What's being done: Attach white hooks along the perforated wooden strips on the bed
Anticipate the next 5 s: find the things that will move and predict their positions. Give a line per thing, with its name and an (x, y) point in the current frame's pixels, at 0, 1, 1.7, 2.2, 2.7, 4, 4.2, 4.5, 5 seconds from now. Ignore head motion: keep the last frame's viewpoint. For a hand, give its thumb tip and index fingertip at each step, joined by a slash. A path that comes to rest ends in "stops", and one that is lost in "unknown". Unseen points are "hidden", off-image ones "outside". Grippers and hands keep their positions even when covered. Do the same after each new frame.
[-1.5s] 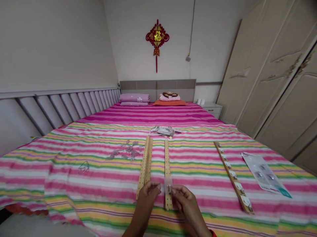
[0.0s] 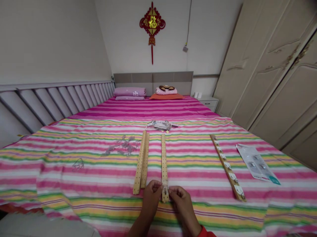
clear adhesive hook: hidden hidden (126, 155) (120, 157) (137, 160) (165, 171) (165, 171) stops
left hand: (163, 185)/(162, 186) (163, 188)/(164, 181) (132, 155)/(126, 154) (126, 155)/(122, 155) (136, 161)/(136, 160) (164, 170)/(162, 171) stops
right hand: (168, 189)/(168, 190) (167, 187)/(166, 180) (169, 177)/(169, 179) (170, 177)/(169, 180) (170, 175)/(169, 177) (167, 168)/(169, 172) stops

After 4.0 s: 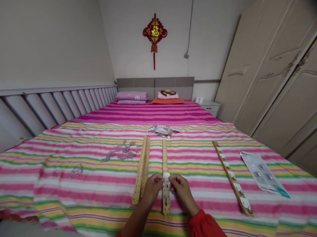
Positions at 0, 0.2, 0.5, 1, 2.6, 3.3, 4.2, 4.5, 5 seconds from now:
left hand: (166, 179)/(163, 180) (165, 179)/(163, 180) (164, 179)/(163, 180) (163, 179)/(163, 180) (164, 181)/(165, 177) (105, 162)/(104, 160) (102, 165)/(101, 158) (102, 163)/(104, 161) (102, 162)/(105, 161)
right hand: (169, 176)/(170, 181) (168, 177)/(169, 180) (168, 177)/(170, 180) (168, 176)/(170, 181) (169, 177)/(168, 174) (170, 177)/(170, 178) stops

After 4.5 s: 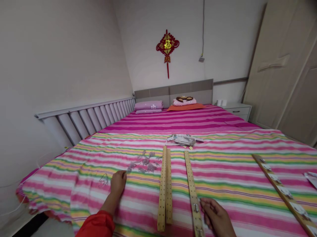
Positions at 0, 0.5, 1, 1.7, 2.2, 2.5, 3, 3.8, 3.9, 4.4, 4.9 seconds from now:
clear adhesive hook: (129, 170) (129, 170) (137, 176) (168, 182) (197, 202) (196, 205) (198, 199) (195, 189) stops
left hand: (124, 174)/(126, 171) (125, 173)/(127, 172) (135, 175)/(135, 177) (166, 181)/(163, 182) (190, 196)/(194, 201) (190, 194)/(192, 201) (198, 197)/(195, 201) (194, 185)/(192, 187) (193, 185)/(192, 186) (189, 186)/(189, 185) (189, 186)/(188, 186)
right hand: (200, 199)/(199, 202) (200, 199)/(199, 202) (200, 199)/(200, 202) (202, 199)/(201, 201) (205, 202)/(201, 194) (206, 209)/(201, 205) (207, 202)/(205, 208) (198, 188)/(198, 190) (197, 187)/(198, 189) stops

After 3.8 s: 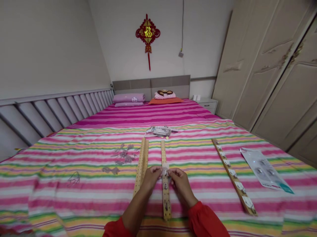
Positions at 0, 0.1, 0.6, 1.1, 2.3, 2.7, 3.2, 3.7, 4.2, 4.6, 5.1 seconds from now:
clear adhesive hook: hidden hidden hidden hidden (114, 172) (114, 172) (116, 167) (124, 163) (121, 164) (121, 162) (124, 160)
left hand: (165, 169)/(164, 170) (164, 169)/(164, 170) (162, 170)/(162, 170) (162, 171)/(162, 170) (158, 171)/(160, 165) (114, 177)/(114, 173) (115, 169)/(114, 169) (123, 166)/(122, 166) (118, 168)/(117, 167) (117, 164)/(117, 163) (123, 162)/(121, 162)
right hand: (168, 170)/(168, 172) (167, 170)/(168, 172) (167, 169)/(168, 172) (167, 169)/(168, 172) (168, 170)/(169, 165) (169, 171)/(169, 171) stops

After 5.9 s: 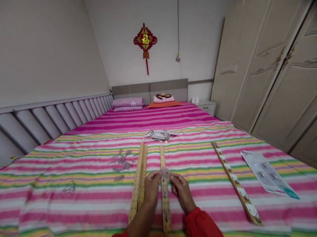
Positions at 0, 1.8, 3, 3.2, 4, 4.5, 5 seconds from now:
clear adhesive hook: (119, 178) (119, 178) (120, 176) (120, 177) (160, 178) (166, 178) (163, 160)
left hand: (162, 172)/(163, 172) (162, 163)/(161, 163) (125, 176)/(123, 172) (124, 176)/(124, 177) (158, 180)/(159, 182) (164, 177)/(166, 174) (163, 157)/(162, 158)
right hand: (171, 176)/(170, 175) (165, 166)/(167, 168) (169, 166)/(169, 171) (169, 166)/(169, 172) (164, 168)/(161, 176) (165, 173)/(167, 176) (165, 157)/(166, 159)

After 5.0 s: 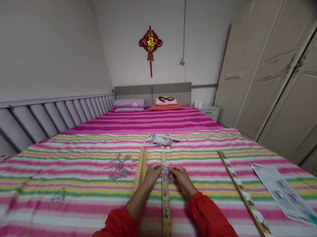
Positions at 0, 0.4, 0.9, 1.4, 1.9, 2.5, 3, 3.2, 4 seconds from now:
clear adhesive hook: hidden hidden hidden hidden hidden (117, 179) (115, 183) (116, 184) (127, 198)
left hand: (165, 166)/(164, 167) (163, 163)/(162, 165) (163, 164)/(161, 165) (163, 164)/(161, 165) (164, 164)/(162, 168) (119, 177)/(119, 176) (118, 183)/(119, 185) (117, 185)/(118, 187) (125, 197)/(123, 198)
right hand: (168, 167)/(168, 169) (166, 164)/(168, 164) (167, 164)/(168, 165) (166, 164)/(168, 165) (168, 163)/(169, 168) (170, 174)/(171, 177) (171, 175)/(172, 177) (172, 174)/(173, 176) (136, 202)/(132, 198)

